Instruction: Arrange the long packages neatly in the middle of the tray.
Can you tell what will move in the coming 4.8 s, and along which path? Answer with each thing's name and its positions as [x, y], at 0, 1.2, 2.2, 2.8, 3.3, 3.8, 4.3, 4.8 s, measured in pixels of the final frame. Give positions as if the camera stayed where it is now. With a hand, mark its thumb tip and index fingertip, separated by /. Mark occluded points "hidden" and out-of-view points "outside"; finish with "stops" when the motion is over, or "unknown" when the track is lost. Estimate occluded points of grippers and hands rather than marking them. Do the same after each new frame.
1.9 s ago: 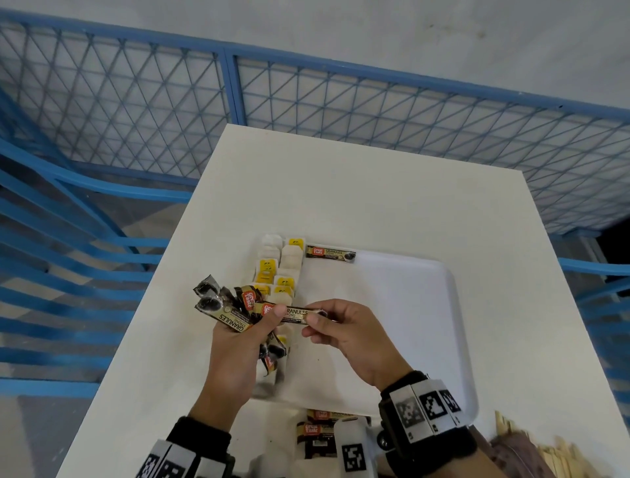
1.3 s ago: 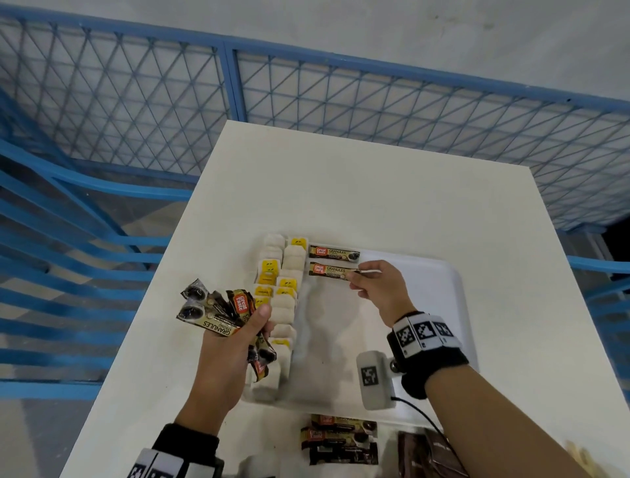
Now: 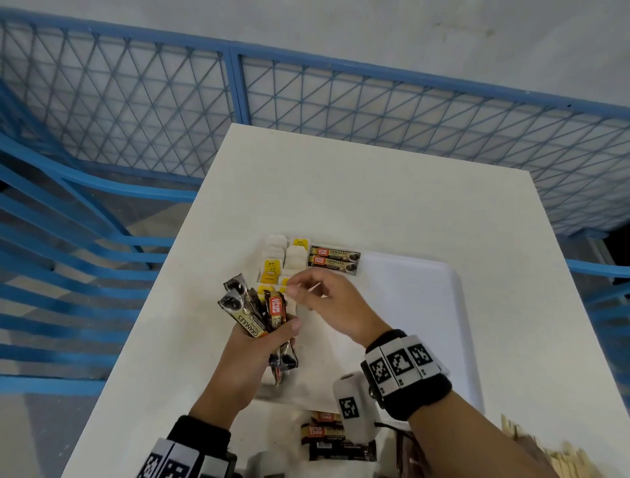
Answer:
long black-and-gold coffee sachet: hidden [293, 318] [329, 275] stops
long black-and-gold coffee sachet: hidden hidden hidden hidden [289, 309] [329, 292] stops
bunch of long coffee sachets: [258, 314] [225, 318] [224, 323] [234, 320] [231, 320] [253, 327] [258, 324] [270, 328]
left hand: [297, 322]/[293, 311] [262, 310]/[258, 313] [267, 310]/[269, 316] [265, 303]/[276, 303] [266, 309]/[271, 301] [278, 320]/[276, 333] [243, 304]/[275, 316] [284, 315]/[287, 328]
right hand: [286, 289]/[286, 286] [309, 327]/[305, 322] [341, 273]/[356, 274] [302, 289]/[309, 304] [307, 317]/[307, 311] [347, 294]/[347, 294] [340, 282]/[352, 282] [303, 290]/[298, 284]

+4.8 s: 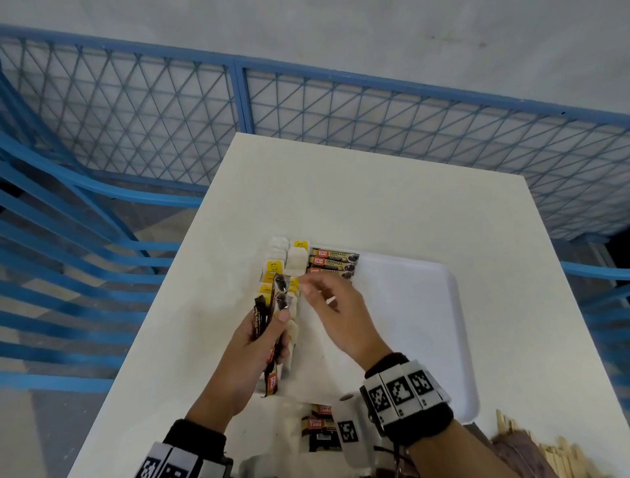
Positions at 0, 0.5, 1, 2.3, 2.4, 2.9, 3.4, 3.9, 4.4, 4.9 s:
long black-and-gold coffee sachet: hidden [300, 332] [305, 328] [326, 295] stops
long black-and-gold coffee sachet: hidden hidden hidden [255, 339] [255, 340] [272, 349] [295, 340] [335, 311] [323, 309] [324, 311]
bunch of long coffee sachets: [272, 321] [272, 332] [249, 330] [244, 339] [245, 340] [254, 347] [237, 348] [246, 356] [248, 357] [251, 358]
left hand: [285, 309]/[288, 321] [300, 336]/[295, 336] [271, 318]/[278, 323] [248, 314]/[268, 327] [250, 315]/[270, 327] [270, 321]/[286, 332] [270, 343]/[269, 338] [261, 344]/[268, 329] stops
right hand: [303, 286]/[298, 280] [307, 324]/[304, 319] [334, 324]/[331, 320] [347, 292]/[353, 295] [347, 291]/[354, 293] [289, 308]/[280, 296] [319, 331]/[317, 329] [356, 314]/[352, 316] [348, 311]/[348, 311] [350, 308]/[353, 301]

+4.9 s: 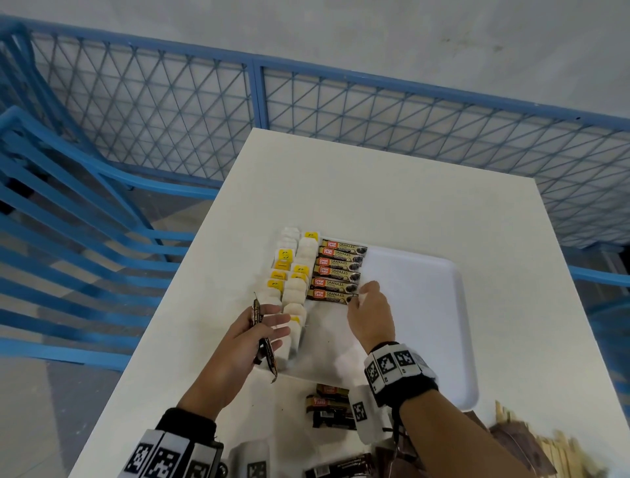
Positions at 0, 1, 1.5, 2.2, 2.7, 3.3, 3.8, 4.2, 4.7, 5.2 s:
long black-and-gold coffee sachet: hidden [283, 330] [310, 321] [320, 360] [311, 326] [335, 309] [329, 306] stops
long black-and-gold coffee sachet: hidden hidden [261, 322] [277, 318] [249, 318] [255, 325] [264, 326] [289, 320] [321, 354] [333, 328]
bunch of long coffee sachets: [262, 335] [259, 316] hidden hidden hidden hidden hidden hidden hidden hidden
left hand: [270, 327]/[282, 312] [272, 309]/[279, 285] [280, 327]/[285, 321] [298, 323]/[301, 327] [274, 321]/[274, 323] [256, 323]/[273, 306] [267, 327]/[280, 316] [287, 327]/[287, 308] [307, 363]/[316, 350] [292, 358]/[293, 367]
right hand: [357, 297]/[360, 291] [304, 309]/[300, 329] [329, 320]/[327, 320] [304, 333]/[305, 338] [333, 334]/[327, 320] [356, 313]/[359, 312] [347, 303]/[352, 306] [339, 294]/[340, 294] [340, 349]/[339, 345] [357, 330]/[357, 328]

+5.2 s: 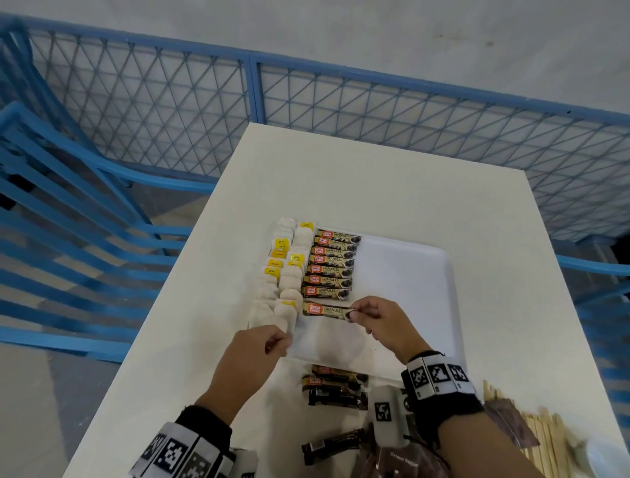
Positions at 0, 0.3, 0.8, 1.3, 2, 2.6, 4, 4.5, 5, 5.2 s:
long black-and-gold coffee sachet: [335, 445] [335, 445] [335, 445] [333, 448] [313, 380] [301, 385] [321, 319] [321, 323] [320, 328] [320, 328]
small bunch of long coffee sachets: [335, 387] [335, 387] [341, 391] [333, 396] [282, 362] [267, 352] [244, 356] [267, 352] [238, 341] hidden
left hand: [288, 339]/[289, 346] [302, 371]/[305, 368] [329, 410]/[335, 380] [312, 403]/[321, 385] [277, 387]/[279, 379] [280, 364]/[287, 349] [254, 365]/[256, 360] [274, 359]/[283, 357] [253, 346]/[262, 338] [256, 346]/[261, 336]
right hand: [351, 313]/[351, 312] [346, 308]/[347, 305] [353, 320]/[357, 321] [336, 442]/[333, 419] [333, 384]/[323, 384] [323, 384]/[314, 373] [338, 314]/[347, 320] [298, 323]/[295, 311] [313, 351]/[313, 345] [317, 361]/[307, 357]

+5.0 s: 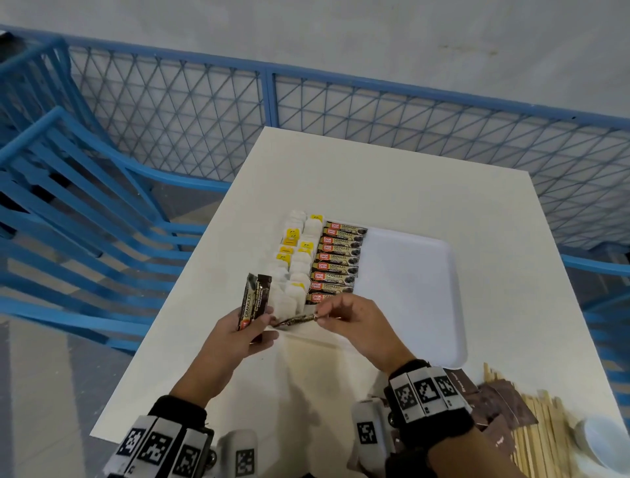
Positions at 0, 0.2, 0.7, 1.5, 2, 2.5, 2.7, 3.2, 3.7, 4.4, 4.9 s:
long black-and-gold coffee sachet: [296, 320] [298, 322] [324, 311] stops
long black-and-gold coffee sachet: hidden [246, 298] [243, 303] [260, 300] [283, 313] [306, 327] [323, 322] stops
long black-and-gold coffee sachet: hidden [262, 295] [257, 298] [270, 307] [277, 317] [268, 305] [260, 307] [271, 316] [297, 327] [324, 329] [332, 336]
left hand: [266, 315]/[274, 309] [268, 316]/[274, 307] [267, 319]/[270, 313] [266, 310]/[285, 311] [286, 323]/[292, 309] [282, 322]/[286, 310] [270, 315]/[279, 311] [270, 327]/[281, 314] [289, 334]/[294, 321] [300, 322]/[304, 315] [329, 353]/[338, 350]
right hand: [320, 320]/[321, 314] [324, 331]/[314, 324] [341, 318]/[342, 311] [341, 305]/[352, 301] [303, 295]/[300, 299] [324, 327]/[322, 319] [340, 325]/[343, 320] [340, 319]/[349, 312] [323, 324]/[320, 324] [342, 330]/[348, 326] [383, 330]/[385, 331]

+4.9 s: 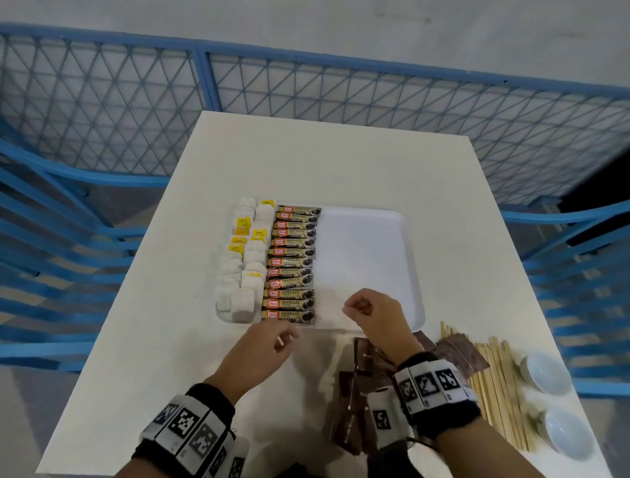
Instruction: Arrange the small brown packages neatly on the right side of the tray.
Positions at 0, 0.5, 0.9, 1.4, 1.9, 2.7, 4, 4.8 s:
bunch of small brown sugar packets: [379, 363] [389, 367] [386, 362] [433, 341] [366, 325] [350, 319] [307, 344] [323, 338]
pile of small brown sugar packets: [356, 406] [394, 432] [402, 429] [408, 436] [408, 436] [408, 436] [365, 413] [362, 423]
left hand: [293, 338]/[302, 333] [377, 391]/[375, 336] [375, 372]/[372, 339] [367, 344]/[373, 345] [355, 302]/[349, 306] [335, 297]/[343, 286] [318, 358]/[325, 339] [337, 341]/[343, 323]
right hand: [345, 307]/[347, 307] [391, 381]/[395, 334] [401, 347]/[386, 329] [433, 341]/[428, 329] [361, 325]/[362, 307] [363, 314]/[369, 287] [367, 395]/[344, 377] [331, 325]/[328, 310]

